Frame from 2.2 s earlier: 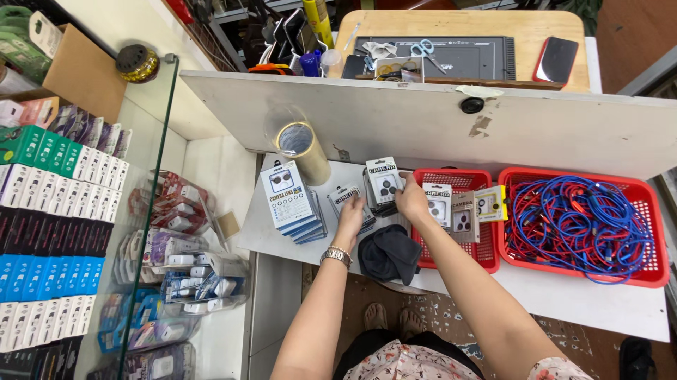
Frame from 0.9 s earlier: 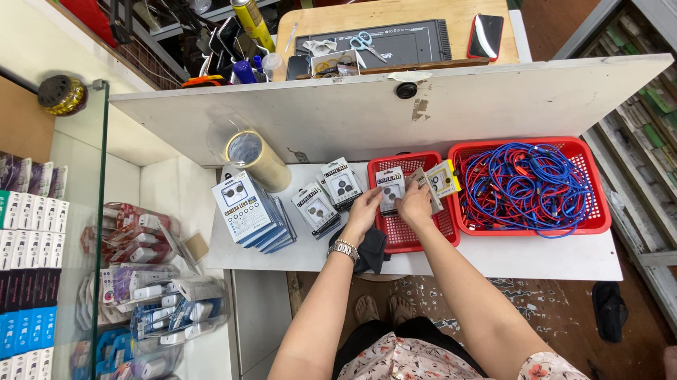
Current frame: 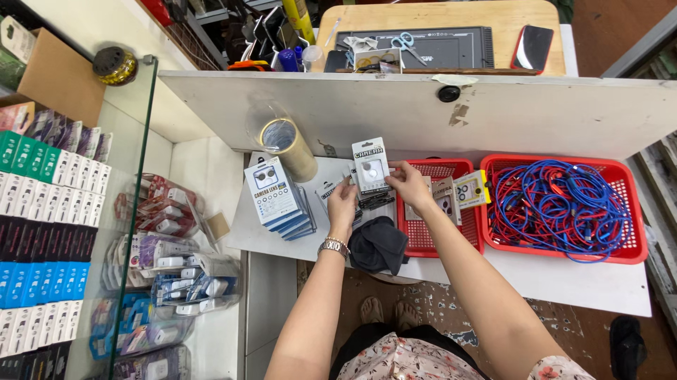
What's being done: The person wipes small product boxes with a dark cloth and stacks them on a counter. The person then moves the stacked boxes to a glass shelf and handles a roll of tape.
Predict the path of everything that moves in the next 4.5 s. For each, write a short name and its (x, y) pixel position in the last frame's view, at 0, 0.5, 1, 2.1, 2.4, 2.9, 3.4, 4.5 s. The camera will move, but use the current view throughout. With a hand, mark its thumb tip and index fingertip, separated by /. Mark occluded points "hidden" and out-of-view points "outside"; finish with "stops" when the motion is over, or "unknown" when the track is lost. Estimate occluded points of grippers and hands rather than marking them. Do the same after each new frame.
beige camera lens box: (443, 201) (443, 201) (430, 198) (401, 174) (398, 186) (367, 190) (369, 191) (339, 178)
beige camera lens box: hidden hidden (453, 195) (420, 212) (420, 212) (414, 192) (416, 180) (354, 174)
left hand: (355, 187)/(353, 179) (379, 184)/(383, 179) (409, 196)/(413, 191) (385, 188)/(386, 181) (371, 203)/(374, 201) (359, 200)/(361, 197) (360, 200)/(362, 195) (339, 185)/(348, 181)
right hand: (386, 179)/(388, 166) (435, 186)/(446, 169) (454, 202)/(460, 182) (419, 187)/(421, 163) (408, 201)/(409, 185) (408, 207)/(432, 193) (425, 191)/(432, 183) (368, 182)/(370, 168)

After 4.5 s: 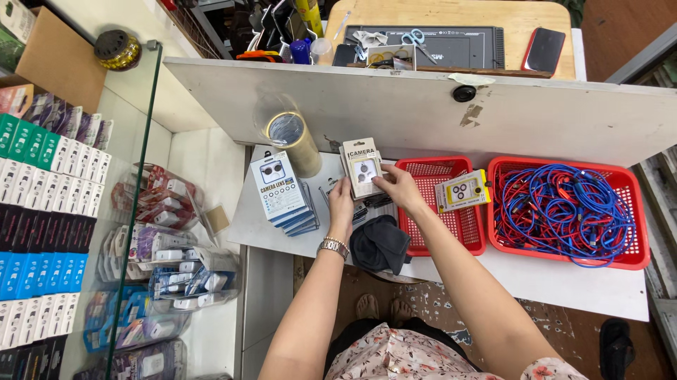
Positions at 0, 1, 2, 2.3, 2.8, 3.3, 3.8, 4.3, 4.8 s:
stack of blue and white camera lens boxes: (284, 193) (284, 193) (284, 193) (290, 189) (300, 188) (298, 194) (293, 191) (284, 194) (292, 196)
left hand: (346, 178)/(354, 176) (336, 194)/(340, 189) (260, 224)/(265, 215) (257, 209)/(276, 200) (255, 201)/(274, 199) (256, 199)/(285, 193) (267, 194)/(287, 187) (261, 200)/(280, 191) (252, 215)/(265, 216)
right hand: (375, 177)/(378, 164) (352, 182)/(347, 178) (320, 188)/(323, 191) (308, 187)/(310, 189) (323, 178)/(317, 186) (317, 186)/(313, 192) (301, 186)/(303, 188) (292, 190)/(291, 192) (320, 186)/(318, 196)

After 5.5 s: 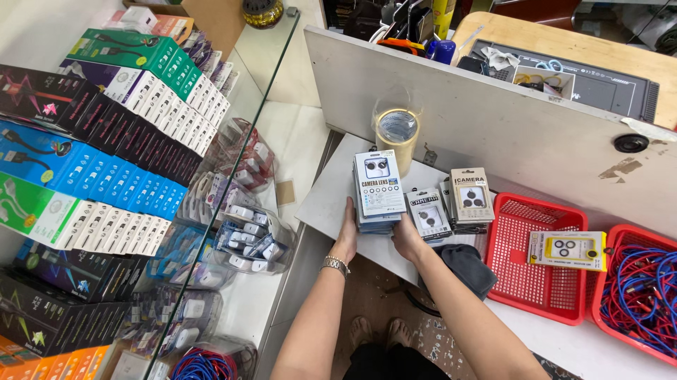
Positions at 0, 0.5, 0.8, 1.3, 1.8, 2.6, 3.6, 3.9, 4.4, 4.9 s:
stack of blue and white camera lens boxes: (379, 189) (374, 192) (358, 184) (329, 141) (309, 116) (294, 110) (270, 90) (270, 88) (272, 82) (272, 82)
left hand: (349, 199)/(353, 202) (346, 210)/(355, 210) (334, 205)/(344, 202) (307, 163)/(321, 163) (292, 139)/(309, 138) (286, 131)/(297, 131) (277, 114)/(289, 111) (274, 114)/(286, 108) (295, 117)/(297, 114) (302, 133)/(307, 126)
right hand: (399, 204)/(390, 209) (397, 208)/(384, 211) (383, 197)/(372, 199) (352, 151)/(344, 160) (329, 122)/(322, 135) (318, 106)/(305, 114) (299, 104)/(289, 111) (294, 94)/(284, 102) (305, 106)/(307, 106) (308, 124)/(304, 123)

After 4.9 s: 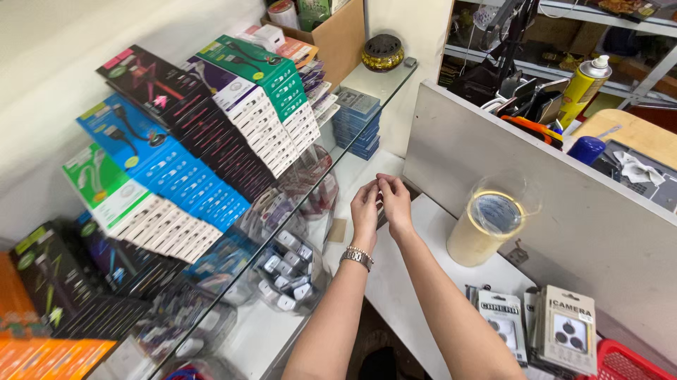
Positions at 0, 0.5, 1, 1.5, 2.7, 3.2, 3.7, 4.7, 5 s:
clear tub of white chargers: (288, 272) (288, 272) (288, 272) (288, 272) (302, 279) (272, 313) (254, 329) (251, 345) (254, 329)
flat purple cable packet: hidden hidden hidden hidden (320, 232) (320, 232) (320, 232) (287, 271) hidden
left hand: (374, 186)/(380, 180) (362, 233)/(369, 226) (339, 274)/(348, 265) (309, 341)/(318, 327) (296, 310)/(278, 302) (266, 351)/(252, 342) (291, 343)/(249, 343) (265, 294)/(268, 286) (272, 295)/(280, 287)
right hand: (382, 180)/(377, 176) (373, 228)/(366, 223) (353, 270)/(346, 263) (320, 335)/(317, 330) (328, 268)/(337, 250) (297, 308)/(305, 285) (293, 300)/(301, 288) (278, 278)/(297, 270) (285, 277)/(291, 266)

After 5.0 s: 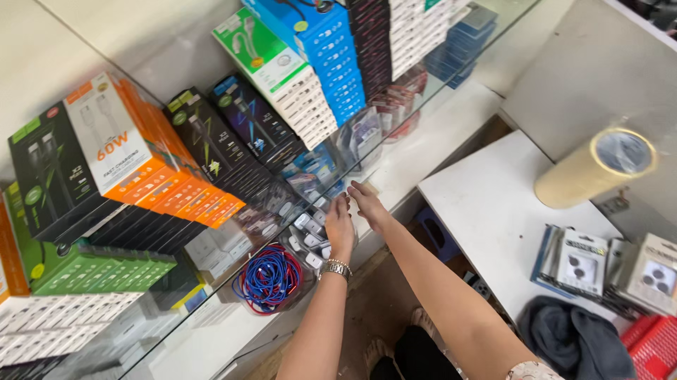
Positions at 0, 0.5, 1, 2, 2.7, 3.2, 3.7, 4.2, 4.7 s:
tall yellowish tape roll: (594, 168) (594, 168) (586, 181) (562, 165) (548, 187) (547, 185) (551, 186) (546, 188) (553, 184)
clear plastic wrap: (633, 140) (633, 140) (633, 140) (576, 148) (557, 176) (587, 165) (576, 171) (550, 173) (571, 169)
left hand: (341, 199)/(346, 196) (447, 214)/(448, 208) (565, 221)/(545, 184) (573, 179)/(560, 133) (556, 207)/(537, 167) (541, 207)/(530, 148) (538, 176)/(547, 165) (542, 190)/(548, 165) (545, 181)/(542, 177)
right hand: (350, 189)/(353, 182) (458, 210)/(453, 202) (598, 224)/(593, 214) (571, 137)/(564, 127) (546, 170)/(546, 164) (587, 167)/(583, 150) (593, 175)/(588, 160) (553, 179)/(557, 173) (569, 185)/(563, 162)

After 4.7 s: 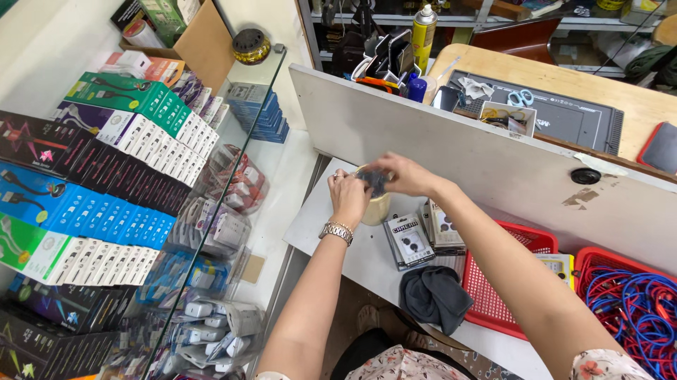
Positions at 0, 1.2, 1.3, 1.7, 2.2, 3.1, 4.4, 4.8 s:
tall yellowish tape roll: (373, 193) (371, 193) (372, 194) (371, 191) (378, 196) (374, 194) (376, 193) (386, 186)
clear plastic wrap: (373, 179) (368, 183) (369, 183) (382, 173) (381, 135) (369, 176) (371, 186) (381, 178)
left hand: (371, 191)/(368, 189) (357, 191)/(349, 172) (366, 196)/(353, 163) (384, 205)/(341, 158) (387, 212)/(350, 158) (388, 208)/(353, 164) (390, 206)/(357, 168) (397, 206)/(369, 167)
right hand: (383, 189)/(369, 174) (375, 202)/(370, 190) (373, 191)/(373, 186) (394, 165)/(394, 166) (383, 121)/(384, 121) (373, 173)/(374, 164) (366, 185)/(374, 183) (373, 189)/(385, 191)

